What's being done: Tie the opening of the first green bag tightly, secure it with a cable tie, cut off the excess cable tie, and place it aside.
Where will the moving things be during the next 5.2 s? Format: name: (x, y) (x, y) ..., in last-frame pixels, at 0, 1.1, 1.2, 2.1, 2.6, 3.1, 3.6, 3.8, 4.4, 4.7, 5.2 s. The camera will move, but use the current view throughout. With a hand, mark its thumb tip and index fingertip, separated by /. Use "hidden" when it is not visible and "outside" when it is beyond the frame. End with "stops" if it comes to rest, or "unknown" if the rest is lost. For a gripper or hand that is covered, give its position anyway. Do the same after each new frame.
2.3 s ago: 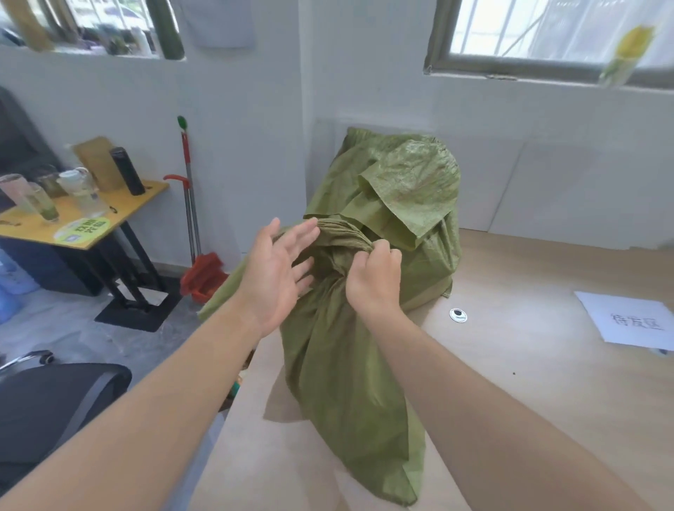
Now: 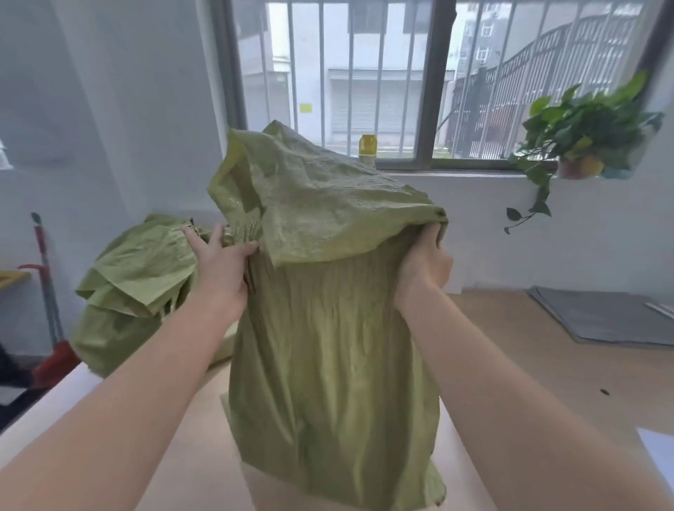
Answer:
green woven bag: (335, 337) (342, 344) (341, 348) (348, 365) (367, 356) (370, 381) (375, 390) (376, 388) (376, 397) stops
left hand: (250, 244)/(211, 227) (241, 273)/(246, 270) (251, 277)/(257, 269) (290, 292)/(294, 289) (300, 266)/(293, 270) (299, 281)/(297, 283) (335, 303)/(330, 309) (338, 305)/(327, 302) (335, 312)/(337, 313) (335, 309)/(343, 313) (347, 300)/(360, 321)
right hand: (434, 222)/(410, 240) (469, 242)/(449, 253) (450, 232)/(440, 247) (458, 250)/(436, 268) (446, 257)/(449, 243) (455, 261)/(438, 291) (421, 269)/(418, 290) (406, 298)/(414, 301) (412, 299)/(409, 292) (413, 289)/(412, 293) (408, 290)/(411, 302)

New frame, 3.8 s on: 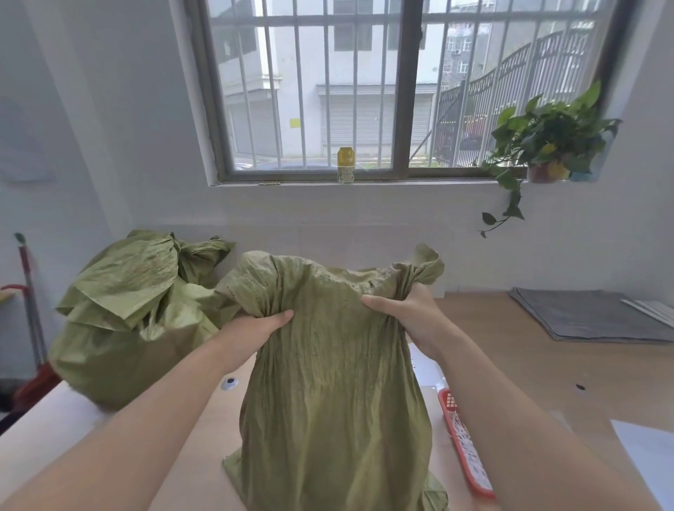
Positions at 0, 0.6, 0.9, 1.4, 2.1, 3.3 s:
left hand: (298, 307)/(291, 306) (297, 314)/(298, 315) (296, 311)/(306, 315) (307, 303)/(321, 322) (315, 285)/(328, 307) (334, 287)/(348, 302)
right hand: (360, 298)/(373, 301) (369, 299)/(367, 293) (367, 289)/(372, 294) (365, 291)/(369, 302) (340, 303)/(337, 306) (331, 315)/(340, 331)

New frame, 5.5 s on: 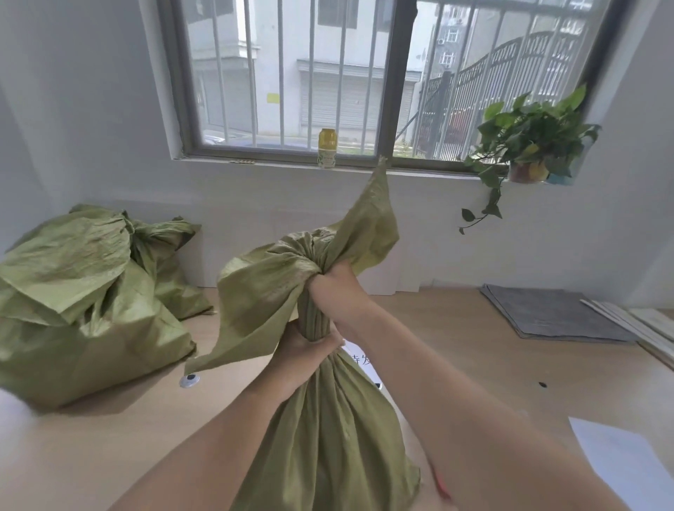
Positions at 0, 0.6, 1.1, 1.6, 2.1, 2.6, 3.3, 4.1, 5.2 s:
green woven bag: (324, 395) (336, 426) (344, 445) (352, 491) outside outside outside outside outside
white cable tie: hidden hidden hidden hidden hidden hidden outside outside (484, 490)
left hand: (340, 337)/(333, 336) (326, 358)/(329, 364) (313, 385)/(315, 378) (325, 418)/(322, 395) (377, 478)/(365, 431) outside/(473, 504) outside outside (448, 474)/(473, 468)
right hand: (296, 279)/(302, 268) (327, 301)/(325, 298) (343, 327)/(352, 343) (393, 415)/(383, 415) outside outside outside outside outside

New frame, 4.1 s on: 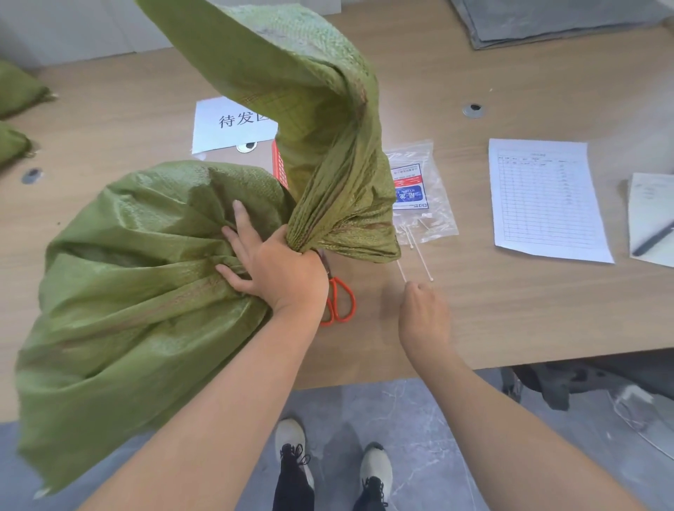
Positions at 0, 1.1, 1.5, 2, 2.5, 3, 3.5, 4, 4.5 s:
green woven bag: (179, 279) (70, 286) outside outside outside (1, 159) (16, 148) outside (27, 161)
white cable tie: (401, 271) (148, 199) hidden hidden hidden hidden hidden hidden hidden
left hand: (304, 249)/(313, 241) (24, 176)/outside outside outside outside outside outside outside (15, 51)/(34, 46)
right hand: (420, 307)/(410, 302) (175, 234)/(167, 234) (47, 170)/(6, 156) outside outside outside (13, 49)/outside (3, 38)/outside outside

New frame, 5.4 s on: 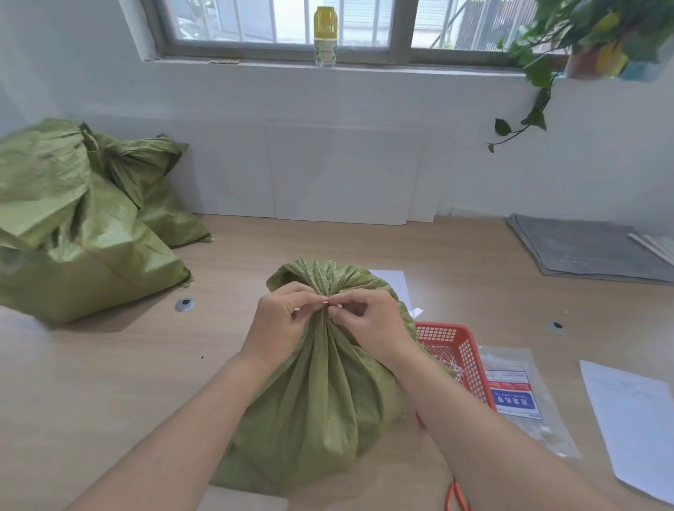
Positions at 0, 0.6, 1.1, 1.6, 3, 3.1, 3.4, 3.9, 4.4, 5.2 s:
white cable tie: (325, 303) (322, 298) (323, 302) (325, 308) (327, 317) (325, 318) (325, 327) stops
left hand: (315, 306)/(324, 301) (311, 304)/(318, 298) (313, 307)/(319, 303) (318, 313)/(321, 310) (325, 326)/(325, 326) (323, 324)/(318, 330) (325, 331)/(317, 336) (312, 309)/(326, 312) (279, 323)/(299, 317) (413, 480)/(413, 455)
right hand: (331, 311)/(327, 303) (330, 300)/(325, 294) (327, 309)/(324, 302) (330, 312)/(331, 307) (335, 322)/(342, 332) (334, 322)/(345, 325) (334, 328)/(346, 332) (372, 282)/(351, 293) (377, 308)/(350, 309) (510, 498)/(470, 499)

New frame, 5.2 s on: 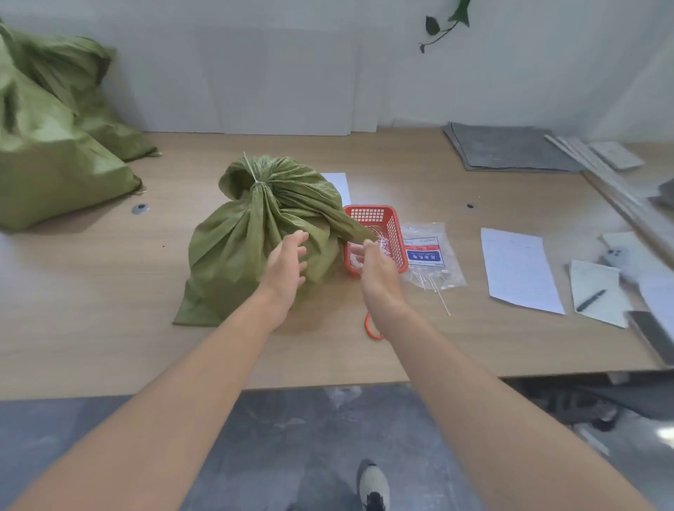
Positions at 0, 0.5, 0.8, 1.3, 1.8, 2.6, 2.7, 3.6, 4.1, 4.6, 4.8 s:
orange-handled scissors: (372, 323) (372, 323) (372, 323) (375, 316) (373, 312) (370, 202) (366, 192) (303, 180) (294, 193) (283, 186) (282, 185)
left hand: (301, 233)/(310, 234) (367, 265)/(373, 268) (368, 275)/(373, 281) (363, 290)/(368, 298) (362, 274)/(364, 278) (355, 169)/(356, 176) (341, 160)/(349, 163) (250, 165)/(242, 155) (248, 144)/(247, 146) (250, 136)/(247, 137) (253, 135)/(250, 137)
right hand: (366, 241)/(343, 249) (408, 295)/(406, 305) (390, 307)/(384, 308) (376, 325)/(380, 323) (370, 315)/(373, 322) (370, 200)/(366, 212) (369, 189)/(366, 200) (296, 174)/(300, 184) (298, 191)/(313, 197) (287, 182)/(297, 187) (288, 180)/(294, 185)

